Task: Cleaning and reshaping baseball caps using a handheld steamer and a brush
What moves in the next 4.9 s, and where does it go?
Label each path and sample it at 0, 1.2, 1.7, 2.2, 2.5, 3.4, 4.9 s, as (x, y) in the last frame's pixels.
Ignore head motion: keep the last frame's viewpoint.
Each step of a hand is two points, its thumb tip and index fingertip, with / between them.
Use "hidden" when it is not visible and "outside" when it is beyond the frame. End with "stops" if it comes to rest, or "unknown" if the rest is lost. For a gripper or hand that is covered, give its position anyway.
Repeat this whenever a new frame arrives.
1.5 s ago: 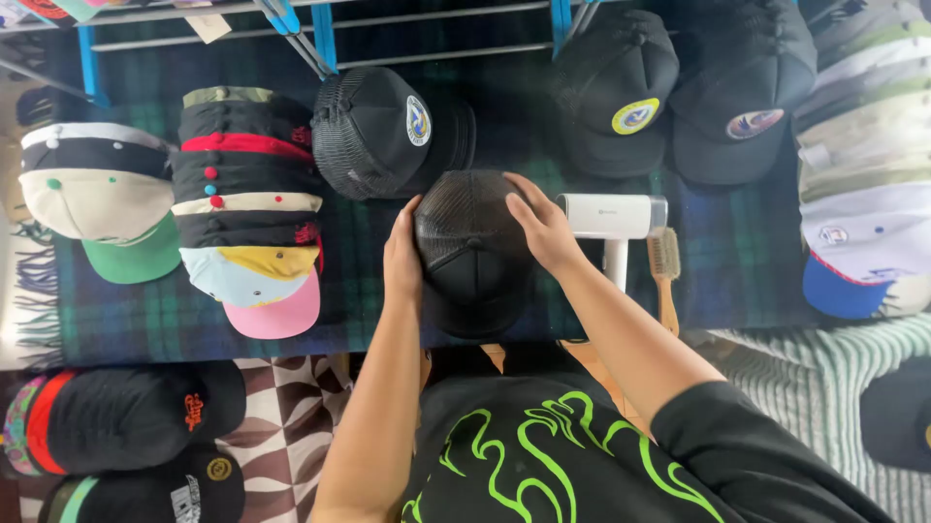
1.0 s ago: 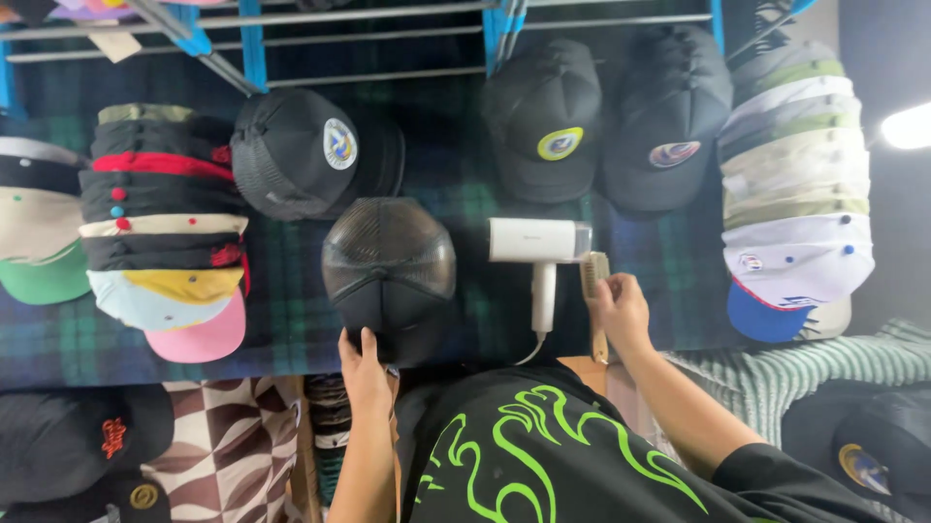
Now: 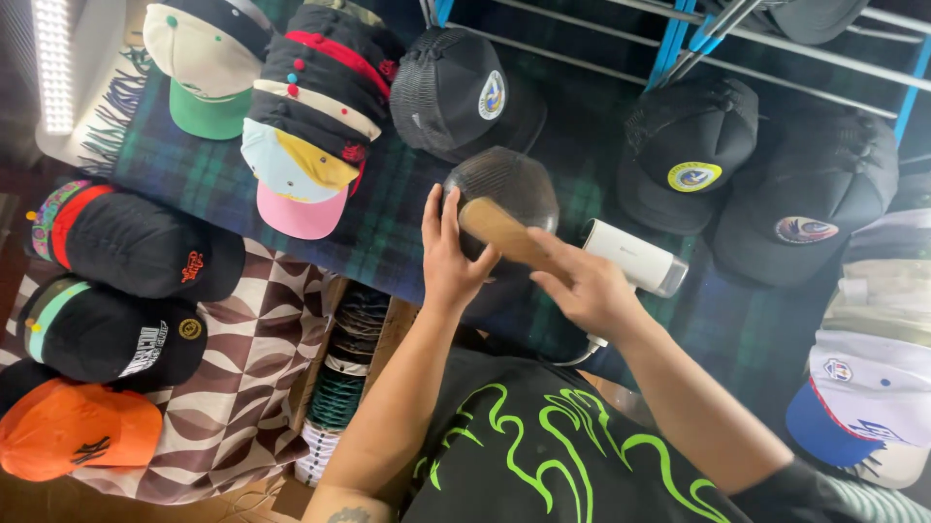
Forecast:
wooden cleaning brush: (516, 243) (377, 157) (466, 120) (557, 179) (527, 203) (567, 227) (539, 268)
black mesh-back baseball cap: (505, 211) (509, 245) (506, 228) (507, 231) (487, 230) (509, 231) (496, 240)
left hand: (494, 245)/(453, 187) (442, 277)/(434, 242) (432, 274)/(434, 254) (442, 277)/(440, 260) (415, 224)/(409, 203) (503, 167)/(503, 137) (515, 198)/(523, 180)
right hand: (535, 277)/(535, 231) (443, 167)/(435, 161) (518, 111)/(529, 111) (595, 196)/(589, 179) (556, 242)/(566, 258) (562, 263)/(579, 229) (533, 285)/(559, 271)

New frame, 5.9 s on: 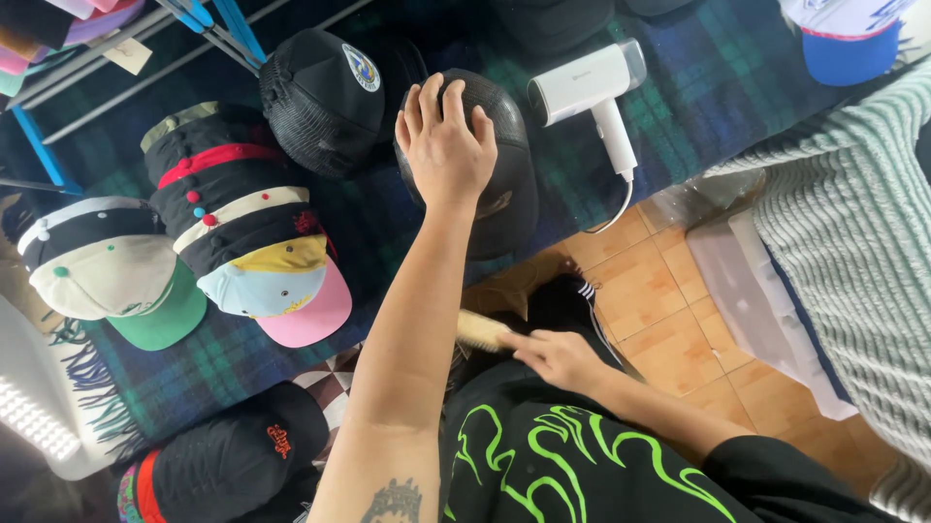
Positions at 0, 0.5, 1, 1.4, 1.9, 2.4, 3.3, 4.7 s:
wooden cleaning brush: (495, 336) (412, 226) (576, 214) (513, 233) (500, 248) (496, 217) (535, 203) (601, 195)
left hand: (475, 112)/(459, 86) (475, 114)/(459, 87) (475, 110)/(458, 84) (491, 95)/(458, 69) (492, 98)/(454, 70) (470, 79)/(458, 71) (436, 67)/(452, 65) (453, 76)/(457, 75)
right hand: (518, 355)/(501, 335) (473, 252)/(469, 258) (620, 248)/(589, 224) (564, 245)/(519, 241) (529, 263)/(505, 252) (515, 254)/(511, 226) (522, 238)/(547, 204) (604, 230)/(607, 188)

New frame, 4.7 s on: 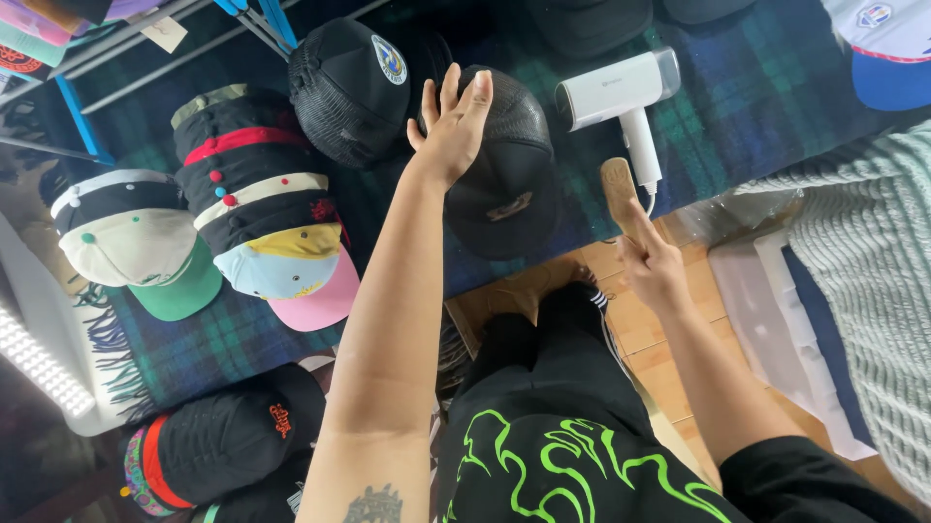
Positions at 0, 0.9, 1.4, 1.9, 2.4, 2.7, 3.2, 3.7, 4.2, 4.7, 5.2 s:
wooden cleaning brush: (626, 208) (574, 198) (485, 243) (565, 249) (556, 88) (521, 89) (428, 122) (422, 186) (539, 45) (699, 51) (712, 81)
black mesh-back baseball cap: (498, 163) (498, 165) (500, 162) (499, 157) (511, 156) (500, 149) (494, 157) (505, 184) (490, 164) (512, 120) (504, 141)
left hand: (483, 78)/(487, 76) (491, 84)/(486, 76) (501, 86)/(491, 73) (487, 85)/(494, 78) (482, 95)/(479, 73) (436, 122)/(428, 102) (439, 217)/(448, 197) (475, 229)/(448, 235) (474, 226)/(442, 224) (459, 94)/(431, 71) (506, 84)/(489, 67)
right hand: (625, 244)/(633, 201) (572, 231)/(587, 196) (515, 262)/(491, 243) (592, 272)/(574, 248) (575, 141)/(569, 97) (567, 130)/(545, 101) (465, 131)/(439, 158) (410, 202)/(410, 187) (559, 43)/(538, 54) (704, 90)/(691, 96) (682, 109)/(689, 93)

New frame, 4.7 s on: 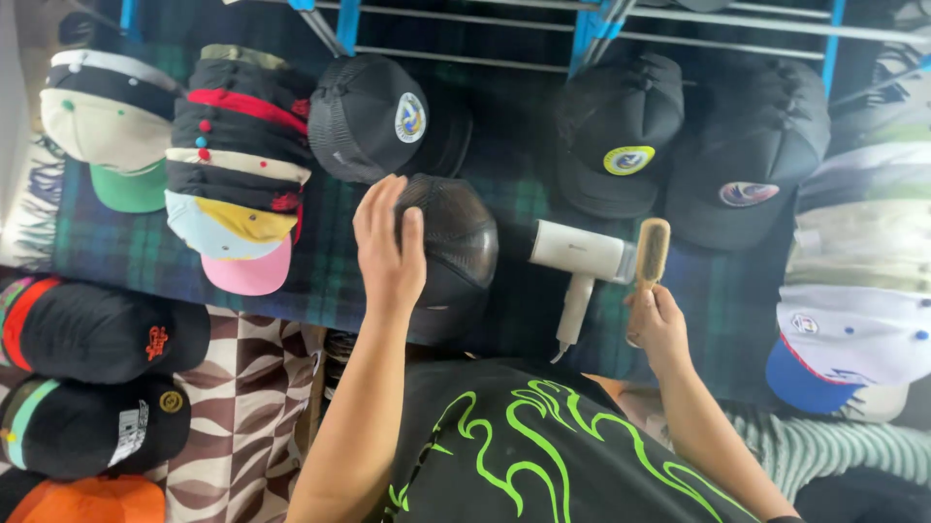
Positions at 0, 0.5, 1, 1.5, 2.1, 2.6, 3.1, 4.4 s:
wooden cleaning brush: (649, 272) (643, 302) (596, 333) stops
white handheld steamer: (583, 260) (583, 260) (570, 257) (589, 242) (429, 245) (311, 245) (272, 210) (115, 291)
black mesh-back baseball cap: (445, 256) (441, 258) (447, 262) (443, 261) (426, 266) (412, 264) (403, 269) (413, 302)
left hand: (414, 211)/(402, 181) (469, 216)/(463, 194) (447, 213)/(454, 197) (448, 224)/(451, 208) (456, 289)/(415, 215) (437, 292)/(373, 218) (423, 297)/(365, 223) (403, 312)/(372, 262)
right hand: (648, 294)/(640, 289) (625, 296)/(638, 288) (560, 265)/(610, 270) (587, 265)/(585, 268) (494, 279)/(517, 272) (438, 279)/(486, 225) (409, 241)/(443, 181) (296, 277)/(291, 247)

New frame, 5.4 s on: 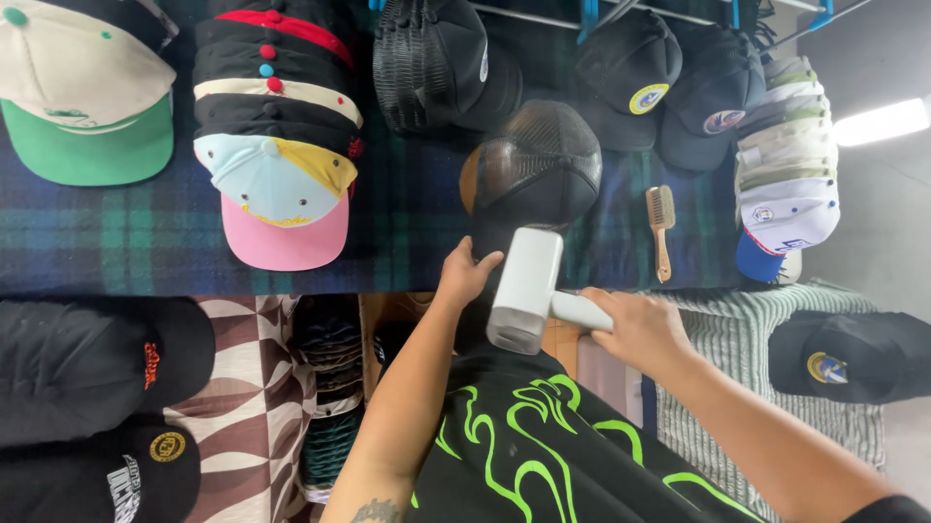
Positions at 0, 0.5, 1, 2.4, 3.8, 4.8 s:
white handheld steamer: (531, 291) (514, 292) (473, 268) (502, 283) (616, 245) (655, 185)
black mesh-back baseball cap: (535, 174) (534, 177) (532, 178) (531, 177) (516, 177) (516, 179)
left hand: (498, 254)/(468, 238) (492, 254)/(489, 239) (496, 265)/(489, 242) (493, 254)/(469, 241) stops
right hand: (595, 333)/(583, 295) (567, 326)/(561, 302) (530, 301)/(521, 276) (525, 315)/(534, 286) (590, 274)/(585, 263) (628, 237)/(630, 257)

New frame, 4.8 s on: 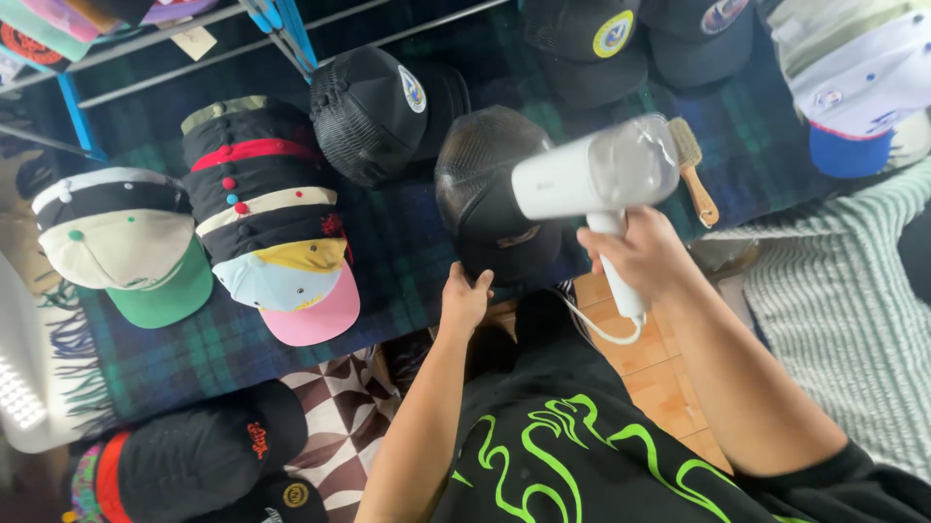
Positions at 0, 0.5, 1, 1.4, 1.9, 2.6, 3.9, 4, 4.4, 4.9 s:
white handheld steamer: (596, 177) (550, 178) (536, 154) (610, 176) (608, 171) (516, 82) (511, 26) (549, 34) (593, 77) (541, 46)
black mesh-back baseball cap: (495, 193) (496, 194) (495, 197) (502, 192) (504, 194) (532, 182) (522, 170) stops
left hand: (487, 275)/(475, 269) (492, 272)/(478, 265) (491, 272)/(479, 265) (492, 273)/(478, 265) (463, 221)/(436, 208) (476, 168)/(456, 151) (479, 167)/(439, 158) (480, 166)/(450, 154) stops
right hand: (584, 242)/(595, 261) (540, 238)/(572, 260) (528, 220)/(555, 220) (603, 225)/(625, 228) (643, 218)/(652, 184) (590, 109)/(547, 69) (580, 33)/(548, 27) (607, 52)/(582, 39) (643, 97)/(617, 88) (588, 55)/(569, 58)

